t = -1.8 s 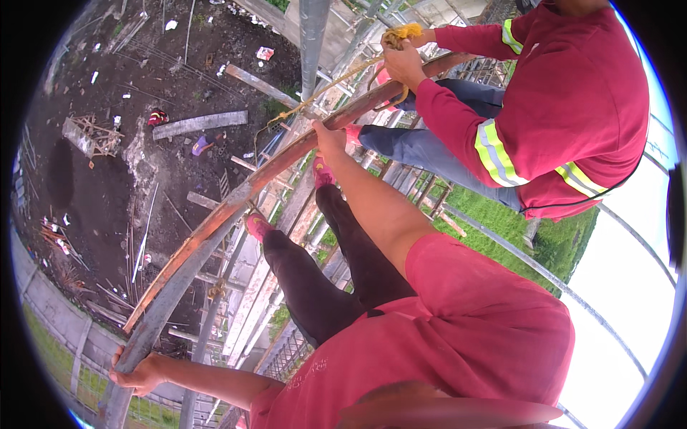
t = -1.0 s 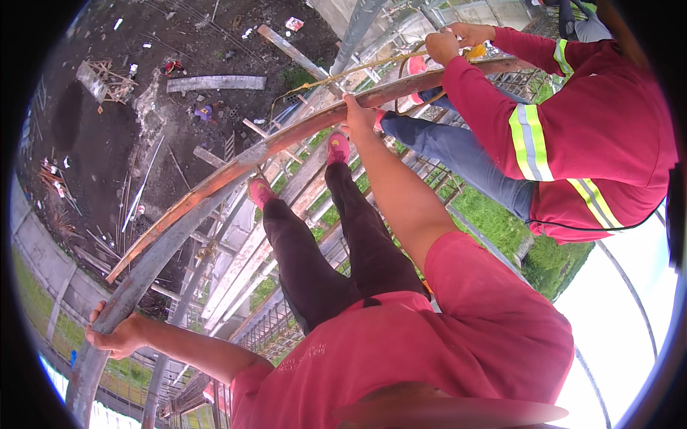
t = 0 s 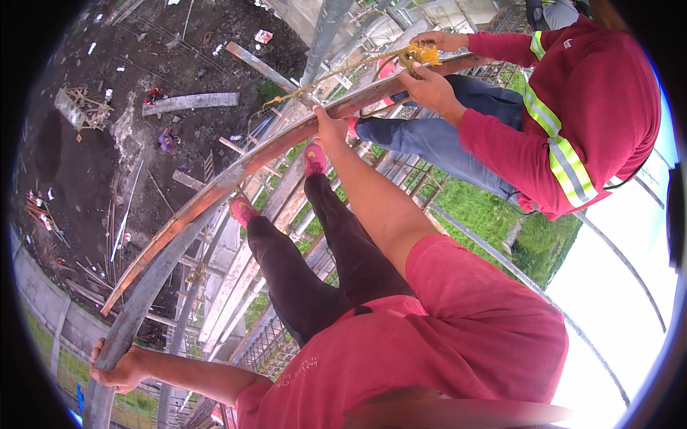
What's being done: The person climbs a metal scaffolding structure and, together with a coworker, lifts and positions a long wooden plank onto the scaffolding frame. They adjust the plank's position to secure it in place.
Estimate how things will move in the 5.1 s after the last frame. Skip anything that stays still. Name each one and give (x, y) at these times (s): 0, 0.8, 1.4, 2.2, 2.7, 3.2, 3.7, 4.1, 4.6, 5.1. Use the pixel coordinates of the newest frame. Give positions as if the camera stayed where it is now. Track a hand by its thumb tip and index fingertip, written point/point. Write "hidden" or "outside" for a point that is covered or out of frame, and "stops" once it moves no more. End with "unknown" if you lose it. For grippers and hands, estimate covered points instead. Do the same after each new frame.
long wooden plank panel: (308, 128) (305, 127) (305, 129) (307, 127) (303, 128) (290, 136) (301, 130) (295, 135) (328, 111) (325, 111)
yellow rope: (381, 58) (381, 58) (381, 58) (381, 58) (381, 58) (367, 60) (199, 117) (209, 155) hidden hidden
left hand: (92, 364)/(96, 360) (95, 368)/(95, 360) (95, 369)/(94, 358) (99, 337)/(103, 338) (167, 277)/(144, 300) (485, 57)/(448, 6) (202, 127)/(185, 127) (230, 191)/(228, 192) (187, 192)/(208, 190) (187, 189)/(199, 186)

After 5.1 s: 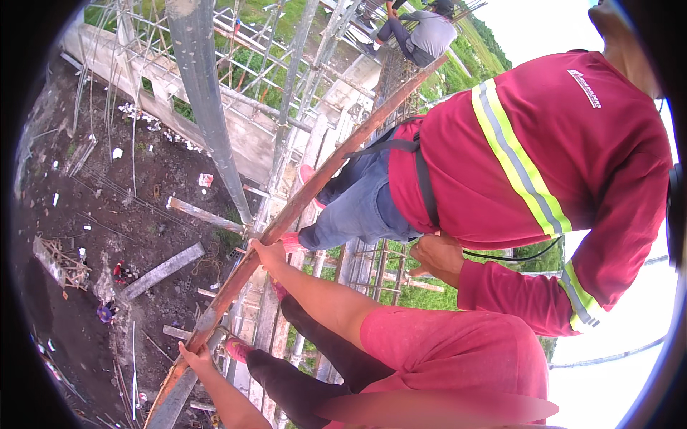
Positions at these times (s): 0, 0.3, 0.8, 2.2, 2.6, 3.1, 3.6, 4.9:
long wooden plank panel: (263, 242) (262, 243) (261, 249) (247, 267) (232, 290) (214, 313) (228, 298) (239, 281)
left hand: (176, 342)/(186, 338) (177, 342)/(185, 338) (177, 341)/(186, 337) (181, 341)/(191, 339) (184, 341)/(195, 344) (208, 374)/(208, 386) unknown
right hand: (251, 240)/(266, 239) (250, 241)/(266, 242) (303, 258)/(307, 260) (221, 324)/(229, 324) (191, 328)/(201, 324) (190, 312)/(189, 314) (194, 322)/(204, 321) (192, 329)/(197, 329)

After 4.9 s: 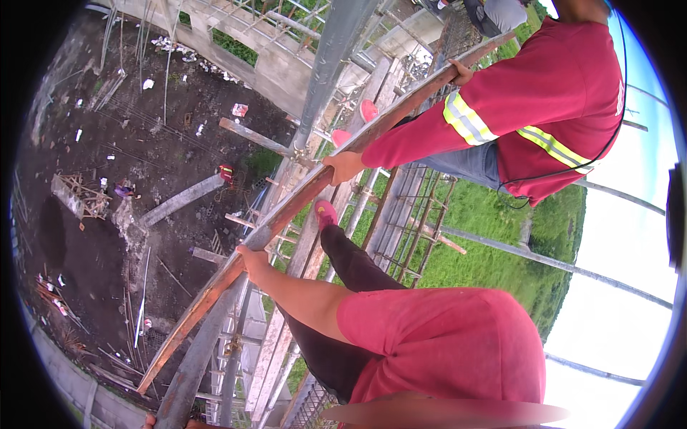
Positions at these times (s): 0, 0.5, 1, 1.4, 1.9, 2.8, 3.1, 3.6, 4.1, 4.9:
long wooden plank panel: (297, 199) (296, 200) (304, 192) (305, 194) (293, 202) (275, 223) (269, 231) (279, 217) (301, 196) (287, 209)
left hand: outside (136, 412)/(124, 421) (144, 422)/(132, 417) outside/(135, 419) outside outside outside outside (143, 421)/outside outside

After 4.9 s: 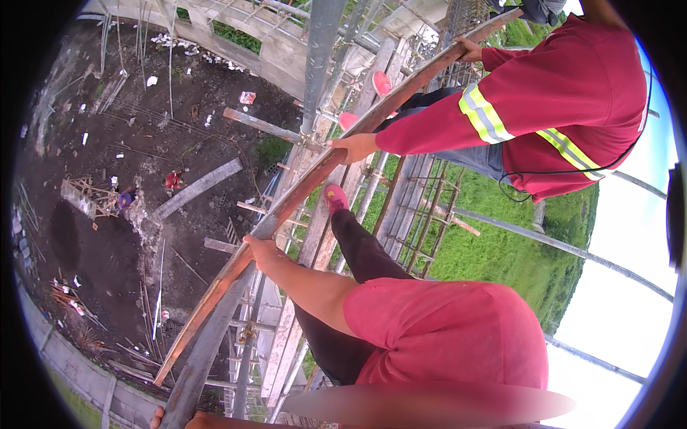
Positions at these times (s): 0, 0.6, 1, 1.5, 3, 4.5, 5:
long wooden plank panel: (295, 195) (327, 157) (320, 163) (303, 180) (336, 150) (301, 185) (278, 213)
left hand: outside (152, 426)/outside outside/(155, 425) outside/(151, 426) (217, 265)/(221, 260) (267, 193)/(273, 195) (276, 204)/(287, 199)
right hand: (245, 237)/(249, 239) (291, 187)/(294, 187) (333, 138)/(335, 141) (336, 132)/(336, 134) (333, 140)/(333, 147) (278, 270)/(274, 262) (231, 257)/(234, 257)

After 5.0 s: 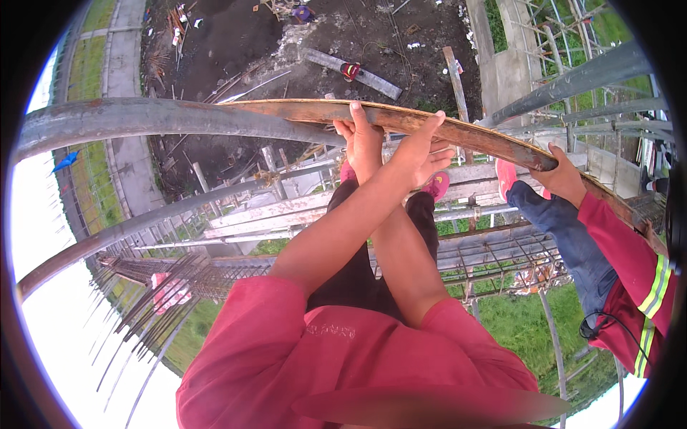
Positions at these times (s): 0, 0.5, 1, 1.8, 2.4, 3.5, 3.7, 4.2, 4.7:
long wooden plank panel: (424, 125) (461, 126) (498, 100) (523, 147) (523, 160) (499, 154) (494, 148) (511, 157) (516, 172)
left hand: (437, 116)/(439, 129) (122, 123)/(118, 119) (129, 89)/(133, 93) (151, 79)/(144, 83) (153, 71)/(156, 77) (144, 88)/(151, 94) (147, 86)/(150, 89) (148, 73)/(158, 81) (152, 71)/(160, 80)
right hand: (355, 105)/(354, 110) (425, 102)/(421, 104) (527, 86)/(510, 80) (592, 165)/(570, 148) (572, 170)/(550, 158) (537, 149)/(517, 145) (526, 136)/(515, 138) (530, 146)/(522, 151) (541, 169)/(530, 169)

